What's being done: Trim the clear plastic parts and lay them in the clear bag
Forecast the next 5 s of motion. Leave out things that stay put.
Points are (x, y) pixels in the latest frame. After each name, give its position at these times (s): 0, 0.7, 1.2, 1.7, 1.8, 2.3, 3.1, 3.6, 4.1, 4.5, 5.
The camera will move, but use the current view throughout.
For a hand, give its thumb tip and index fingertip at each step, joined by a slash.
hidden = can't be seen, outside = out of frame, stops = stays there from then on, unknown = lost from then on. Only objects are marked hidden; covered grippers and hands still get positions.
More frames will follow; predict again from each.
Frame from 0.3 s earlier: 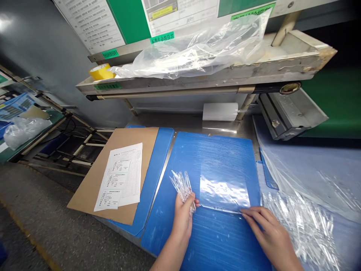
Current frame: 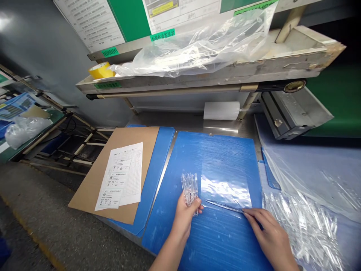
bunch of clear plastic sticks: (191, 193) (206, 198) (213, 206) (219, 209) (222, 213) (205, 199) (188, 191) (192, 195) (188, 192) (189, 195) (181, 193)
clear plastic stick: hidden hidden hidden hidden hidden (226, 208) (224, 201) (225, 203) hidden hidden hidden
left hand: (202, 197)/(196, 193) (216, 210)/(211, 201) (224, 218)/(219, 207) (228, 227)/(225, 213) (229, 232)/(227, 218) (214, 211)/(209, 202) (199, 196)/(194, 191) (202, 204)/(198, 197) (198, 200)/(194, 194) (198, 202)/(195, 198) (191, 199)/(188, 196)
right hand: (246, 216)/(243, 213) (241, 210)/(238, 200) (233, 196)/(230, 195) (237, 194)/(233, 192) (231, 190)/(228, 189) (241, 198)/(242, 205) (245, 210)/(241, 207) (244, 211)/(240, 207) (243, 211)/(240, 208) (239, 212)/(235, 205) (207, 225)/(197, 210)

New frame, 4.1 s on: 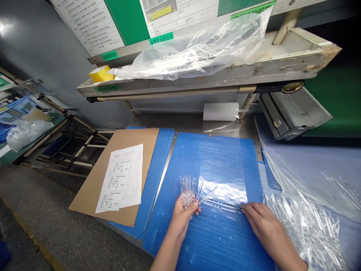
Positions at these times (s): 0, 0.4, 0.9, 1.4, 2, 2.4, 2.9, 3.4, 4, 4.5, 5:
bunch of clear plastic sticks: (188, 193) (190, 197) (182, 195) (196, 200) (189, 185) (191, 183) (187, 180) (188, 182) (208, 194) (194, 182) (187, 179)
left hand: (199, 201)/(195, 196) (198, 204)/(195, 199) (192, 201)/(189, 198) (204, 210)/(201, 203) (199, 191)/(195, 189) (200, 188)/(196, 186) (195, 185)/(193, 184) (195, 189)/(192, 187) (212, 203)/(211, 198) (204, 188)/(200, 184) (196, 184)/(192, 183)
right hand: (245, 213)/(241, 210) (240, 213)/(235, 207) (208, 227)/(197, 212) (231, 211)/(223, 206) (235, 212)/(232, 211) (234, 210)/(235, 213) (238, 208)/(234, 205) (234, 207)/(231, 205) (231, 197)/(228, 197) (233, 203)/(231, 200) (233, 202)/(230, 200)

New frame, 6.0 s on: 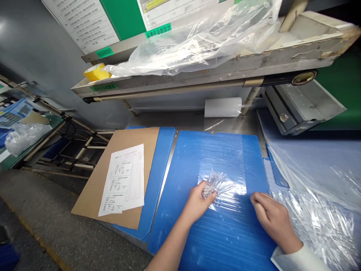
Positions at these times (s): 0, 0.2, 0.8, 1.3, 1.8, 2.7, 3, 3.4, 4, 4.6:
bunch of clear plastic sticks: (212, 187) (217, 189) (201, 180) (196, 178) (191, 182) (186, 183) (186, 189) (187, 190) (178, 184) (182, 184)
left hand: (217, 195)/(216, 192) (220, 199)/(220, 193) (214, 190)/(206, 182) (207, 185)/(200, 179) (200, 184)/(195, 179) (201, 191)/(194, 182) (199, 194)/(193, 184) (197, 197)/(193, 186) (193, 188)/(186, 181) (194, 189)/(191, 185)
right hand: (254, 198)/(253, 206) (243, 194)/(238, 189) (240, 194)/(238, 194) (240, 195)/(238, 197) (238, 199)/(234, 200) (235, 201)/(236, 206) (237, 200)/(235, 203) (236, 203)/(235, 206) (242, 196)/(240, 199) (240, 195)/(239, 197)

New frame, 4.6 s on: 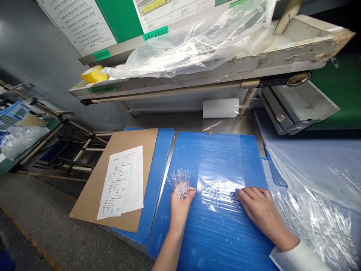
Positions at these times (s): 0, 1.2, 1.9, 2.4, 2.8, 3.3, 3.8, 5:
bunch of clear plastic sticks: (181, 185) (186, 175) (195, 179) (208, 184) (203, 179) (183, 174) (204, 200) (205, 179)
left hand: (194, 190)/(191, 186) (201, 178)/(194, 175) (206, 184)/(202, 182) (219, 194)/(215, 190) (215, 187)/(210, 184) (192, 178)/(190, 178) (205, 206)/(208, 204) (208, 184)/(208, 182)
right hand: (240, 196)/(238, 198) (241, 192)/(239, 192) (238, 193)/(234, 191) (232, 187)/(231, 188) (235, 190)/(233, 189) (239, 189)/(237, 189) (237, 188)/(234, 188) (232, 193)/(227, 192)

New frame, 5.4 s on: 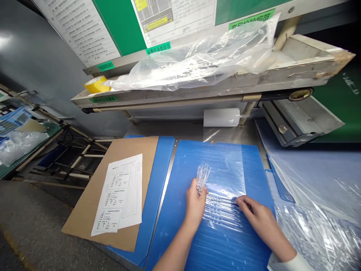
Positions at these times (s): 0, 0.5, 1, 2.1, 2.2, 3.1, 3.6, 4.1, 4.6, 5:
bunch of clear plastic sticks: (201, 180) (188, 175) (199, 182) (188, 174) (189, 177) (199, 179) (189, 173) (195, 177) (200, 176) (186, 170)
left hand: (204, 186)/(204, 184) (199, 180)/(195, 181) (207, 189)/(203, 190) (197, 179)/(196, 182) (199, 181)/(197, 183) (209, 187)/(206, 188) (196, 176)/(195, 178) (202, 184)/(201, 183) (208, 184)/(206, 184) (194, 174)/(196, 175)
right hand: (238, 200)/(236, 204) (242, 202)/(238, 200) (239, 202)/(235, 198) (239, 197)/(236, 196) (238, 197)/(235, 196) (238, 196)/(235, 199) (238, 193)/(235, 192) (237, 193)/(234, 191) (234, 194)/(230, 194) (237, 190)/(234, 190)

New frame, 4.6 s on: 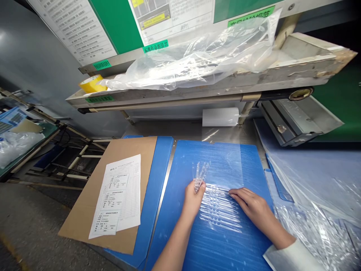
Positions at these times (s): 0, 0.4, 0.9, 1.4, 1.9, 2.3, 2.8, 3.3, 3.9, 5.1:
bunch of clear plastic sticks: (199, 177) (185, 171) (201, 181) (203, 182) (188, 175) (195, 177) (188, 173) (190, 175) (203, 181) (201, 179)
left hand: (207, 185)/(205, 185) (193, 175)/(195, 175) (208, 187)/(207, 188) (208, 186)/(207, 188) (196, 178)/(195, 179) (204, 185)/(203, 184) (195, 176)/(197, 179) (195, 177)/(197, 183) (209, 187)/(209, 189) (207, 185)/(209, 186)
right hand: (234, 194)/(229, 195) (236, 191)/(233, 191) (235, 189)/(232, 185) (236, 191)/(232, 191) (236, 186)/(233, 186) (235, 187)/(231, 181) (235, 188)/(231, 188) (236, 184)/(233, 183) (231, 188)/(225, 185) (233, 182)/(227, 175)

